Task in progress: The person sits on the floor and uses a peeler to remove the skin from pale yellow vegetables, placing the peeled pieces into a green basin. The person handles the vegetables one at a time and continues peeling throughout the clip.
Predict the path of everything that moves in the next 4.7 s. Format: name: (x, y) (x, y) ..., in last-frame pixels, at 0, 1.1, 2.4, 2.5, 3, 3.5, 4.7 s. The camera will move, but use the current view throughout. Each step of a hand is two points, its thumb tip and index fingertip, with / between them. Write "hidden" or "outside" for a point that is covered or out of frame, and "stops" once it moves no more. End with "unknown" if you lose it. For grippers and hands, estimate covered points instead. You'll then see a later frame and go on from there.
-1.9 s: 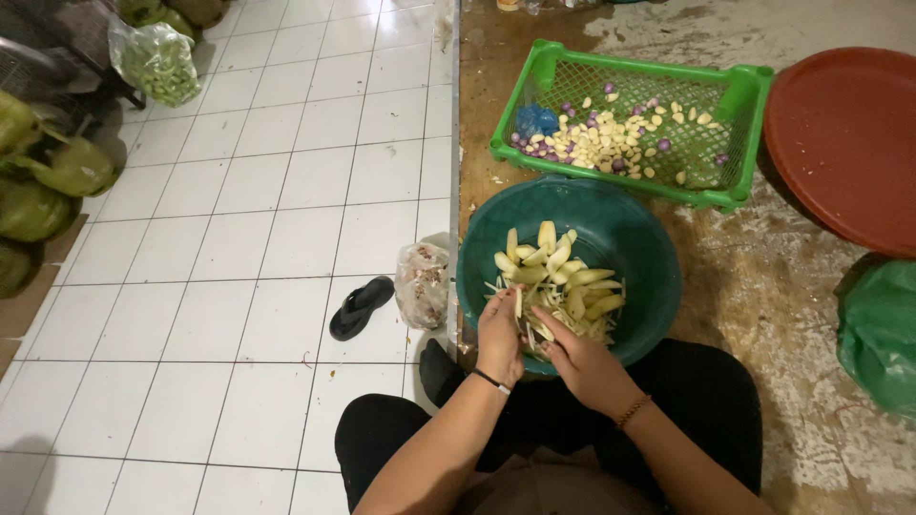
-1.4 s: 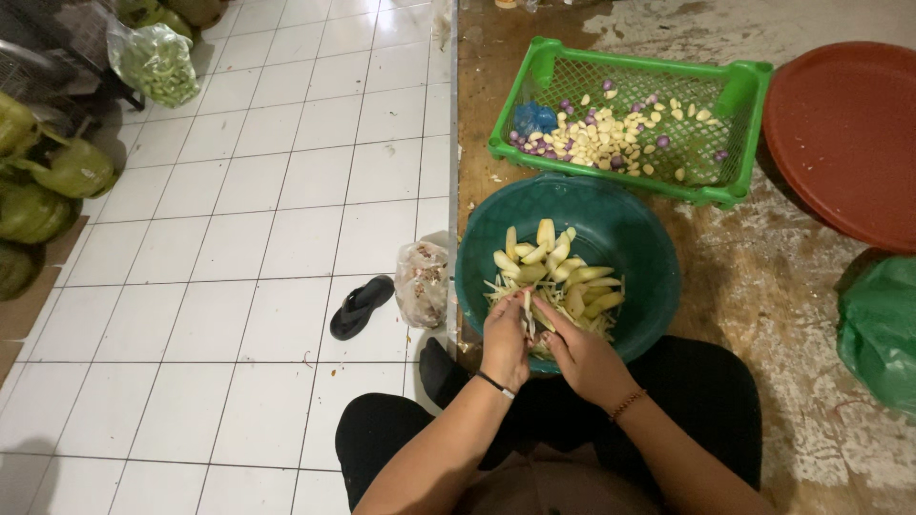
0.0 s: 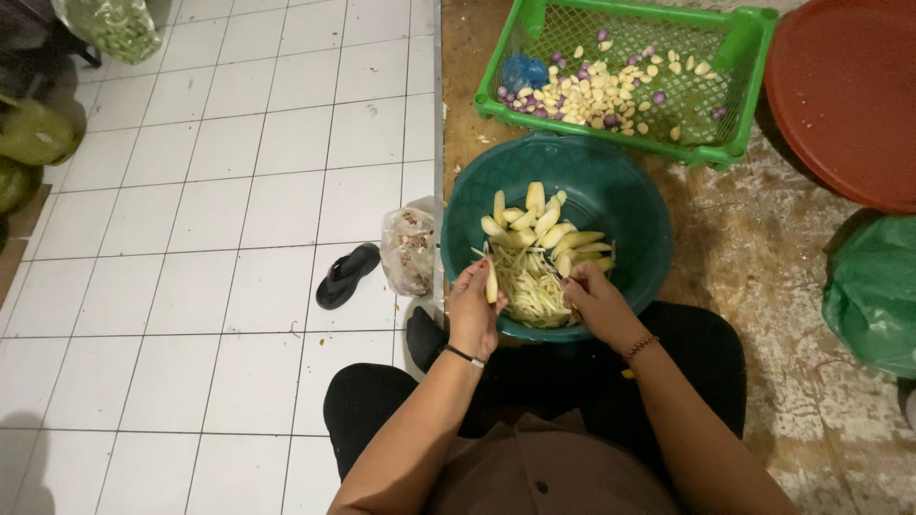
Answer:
yellow and black utility knife: (558, 278) (527, 301) (537, 285) (538, 280) (546, 268) (527, 300) (531, 284)
pale yellow vegetable piece: (491, 280) (509, 274) (524, 289) (528, 291) (531, 293) (510, 270) (512, 279)
left hand: (483, 258)/(491, 254) (496, 256)/(510, 257) (513, 261)/(529, 266) (520, 263)/(534, 271) (527, 267)/(541, 268) (501, 250)/(514, 254) (507, 254)/(518, 256)
right hand: (551, 273)/(557, 274) (537, 314)/(525, 276) (548, 299)/(532, 263) (549, 293)/(533, 257) (552, 280)/(539, 253) (539, 308)/(526, 269) (542, 298)/(530, 262)

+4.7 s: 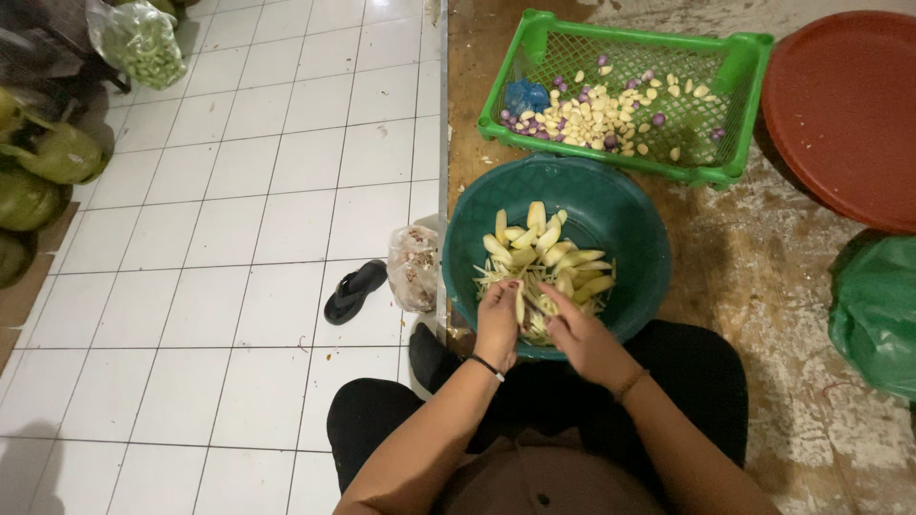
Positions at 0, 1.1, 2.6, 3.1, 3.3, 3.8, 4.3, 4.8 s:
yellow and black utility knife: (538, 308) (548, 301) (542, 311) (551, 306) (552, 302) (579, 283) (535, 318) (533, 316)
pale yellow vegetable piece: (520, 302) (535, 307) (532, 303) (540, 309) (541, 313) (533, 308) (520, 289) (522, 289)
left hand: (515, 277)/(525, 279) (531, 291)/(542, 293) (523, 291)/(538, 284) (532, 291)/(547, 293) (538, 296)/(548, 299) (527, 294)/(544, 290) (513, 273)/(524, 274) (512, 279)/(528, 275)
right hand: (549, 321)/(537, 285) (553, 313)/(539, 280) (552, 324)/(539, 285) (557, 313)/(544, 283) (558, 312)/(547, 287) (579, 287)/(570, 266) (545, 331)/(539, 287) (546, 328)/(534, 286)

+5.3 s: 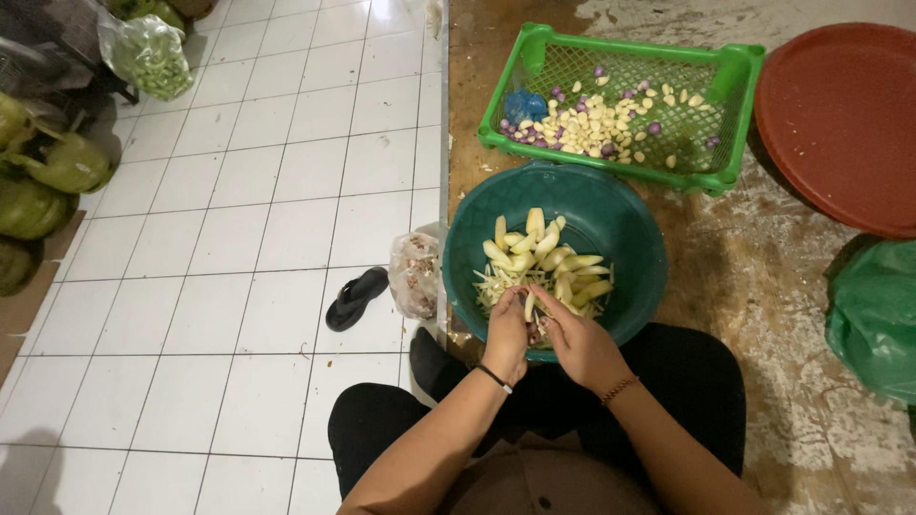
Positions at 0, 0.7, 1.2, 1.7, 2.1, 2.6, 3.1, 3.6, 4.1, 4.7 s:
yellow and black utility knife: (538, 310) (549, 287) (527, 315) (528, 314) (539, 309) (541, 302) (554, 292) (528, 309) (532, 306) (538, 308)
pale yellow vegetable piece: (528, 306) (525, 304) (516, 296) (521, 297) (532, 296) (534, 307) (520, 296) (516, 287) (518, 289) (527, 295)
left hand: (522, 293)/(534, 289) (519, 290)/(533, 282) (506, 281)/(515, 273) (512, 283)/(522, 274) (523, 290)/(534, 276) (530, 296)/(545, 288) (513, 288)/(523, 277) (512, 280)/(514, 266) (515, 283)/(516, 271) (519, 287)/(526, 274)
right hand: (546, 321)/(533, 284) (553, 300)/(541, 276) (541, 332)/(527, 300) (540, 328)/(528, 299) (550, 324)/(542, 289) (550, 314)/(537, 282) (555, 306)/(546, 274) (540, 324)/(526, 291) (544, 323)/(529, 292) (548, 322)/(534, 289)

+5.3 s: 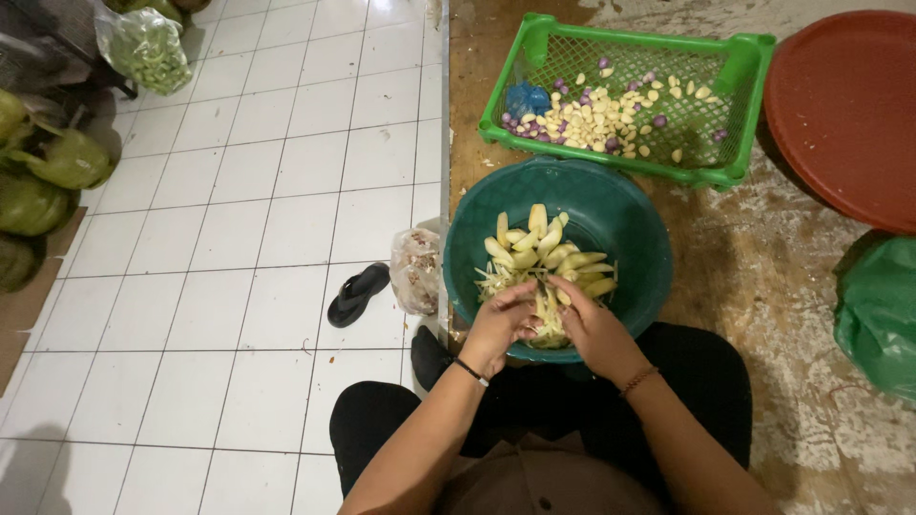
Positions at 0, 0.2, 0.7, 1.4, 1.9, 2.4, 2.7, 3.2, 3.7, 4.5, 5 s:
yellow and black utility knife: (550, 290) (547, 306) (536, 317) (540, 312) (540, 312) (537, 306) (560, 290) (585, 302) (621, 256) (630, 253) (631, 251)
pale yellow vegetable piece: (540, 302) (526, 298) (523, 295) (530, 299) (534, 309) (542, 324) hidden hidden hidden hidden hidden
left hand: (534, 302)/(538, 283) (520, 287)/(525, 276) (518, 285)/(521, 274) (522, 292)/(528, 281) (523, 294)/(533, 286) (536, 310)/(541, 302) (496, 295)/(502, 278) (451, 291)/(458, 276) (522, 263)/(512, 232) (573, 210)/(570, 206) (576, 178)/(576, 181)
right hand: (562, 309)/(550, 280) (556, 322)/(542, 287) (547, 329)/(533, 298) (549, 327)/(535, 295) (549, 327)/(535, 294) (545, 314)/(543, 294) (561, 293)/(555, 298) (533, 244)/(543, 243) (630, 189)/(614, 193) (629, 204)/(616, 207) (623, 195)/(605, 199)

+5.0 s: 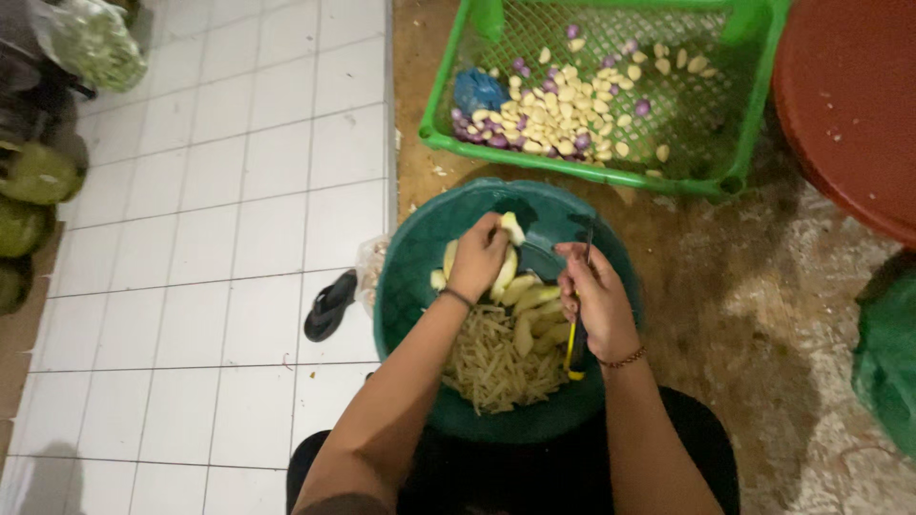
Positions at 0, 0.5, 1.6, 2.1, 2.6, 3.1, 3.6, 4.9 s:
yellow and black utility knife: (580, 315) (390, 342) (373, 314) (341, 348) (361, 328) (339, 351) (352, 340) (337, 347)
pale yellow vegetable piece: (511, 229) (383, 299) (366, 337) (331, 312) (356, 338) (320, 301) (340, 323) (316, 300)
left hand: (515, 215)/(517, 217) (370, 298)/(385, 270) (351, 322)/(369, 301) (315, 301)/(336, 275) (342, 317)/(363, 297) (302, 293)/(319, 262) (326, 312)/(345, 282) (301, 300)/(306, 264)
right hand: (568, 244)/(549, 245) (404, 361)/(386, 300) (379, 336)/(367, 292) (359, 366)/(339, 300) (373, 349)/(349, 290) (355, 368)/(334, 306) (363, 359)/(344, 299) (358, 366)/(330, 307)

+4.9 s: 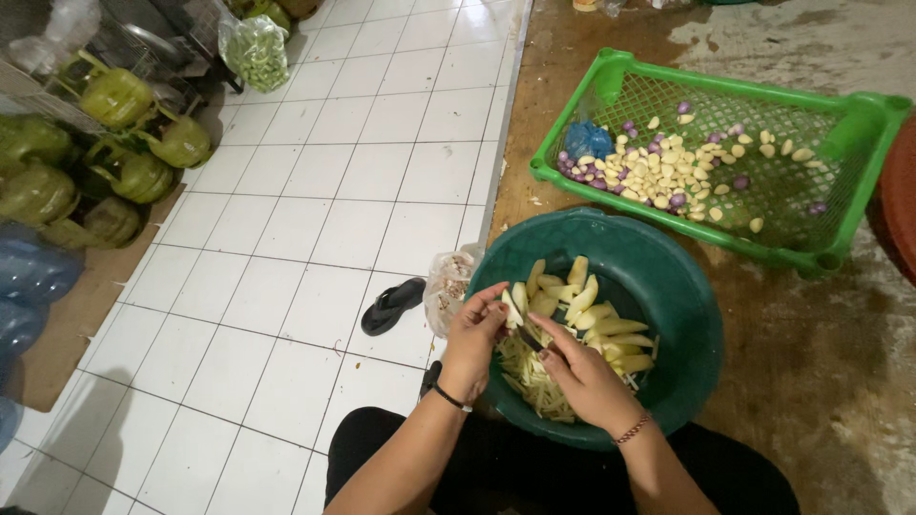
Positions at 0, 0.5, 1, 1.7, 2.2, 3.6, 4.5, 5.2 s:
yellow and black utility knife: (532, 342) (536, 340) (539, 336) (551, 333) (547, 344) (558, 337) (550, 350) (553, 351)
pale yellow vegetable piece: (511, 310) (524, 319) (530, 323) (545, 347) (527, 309) (545, 346) (529, 317) (535, 332)
left hand: (504, 308)/(507, 287) (517, 316)/(526, 298) (522, 326)/(533, 305) (537, 338)/(547, 330) (517, 315)/(524, 295) (538, 350)/(550, 340) (521, 319)/(530, 304) (527, 332)/(540, 318)
right hand: (545, 356)/(532, 317) (545, 355)/(532, 313) (546, 350)/(537, 307) (558, 349)/(546, 315) (553, 360)/(538, 323) (564, 347)/(552, 318) (556, 364)/(538, 328) (555, 359)/(544, 325)

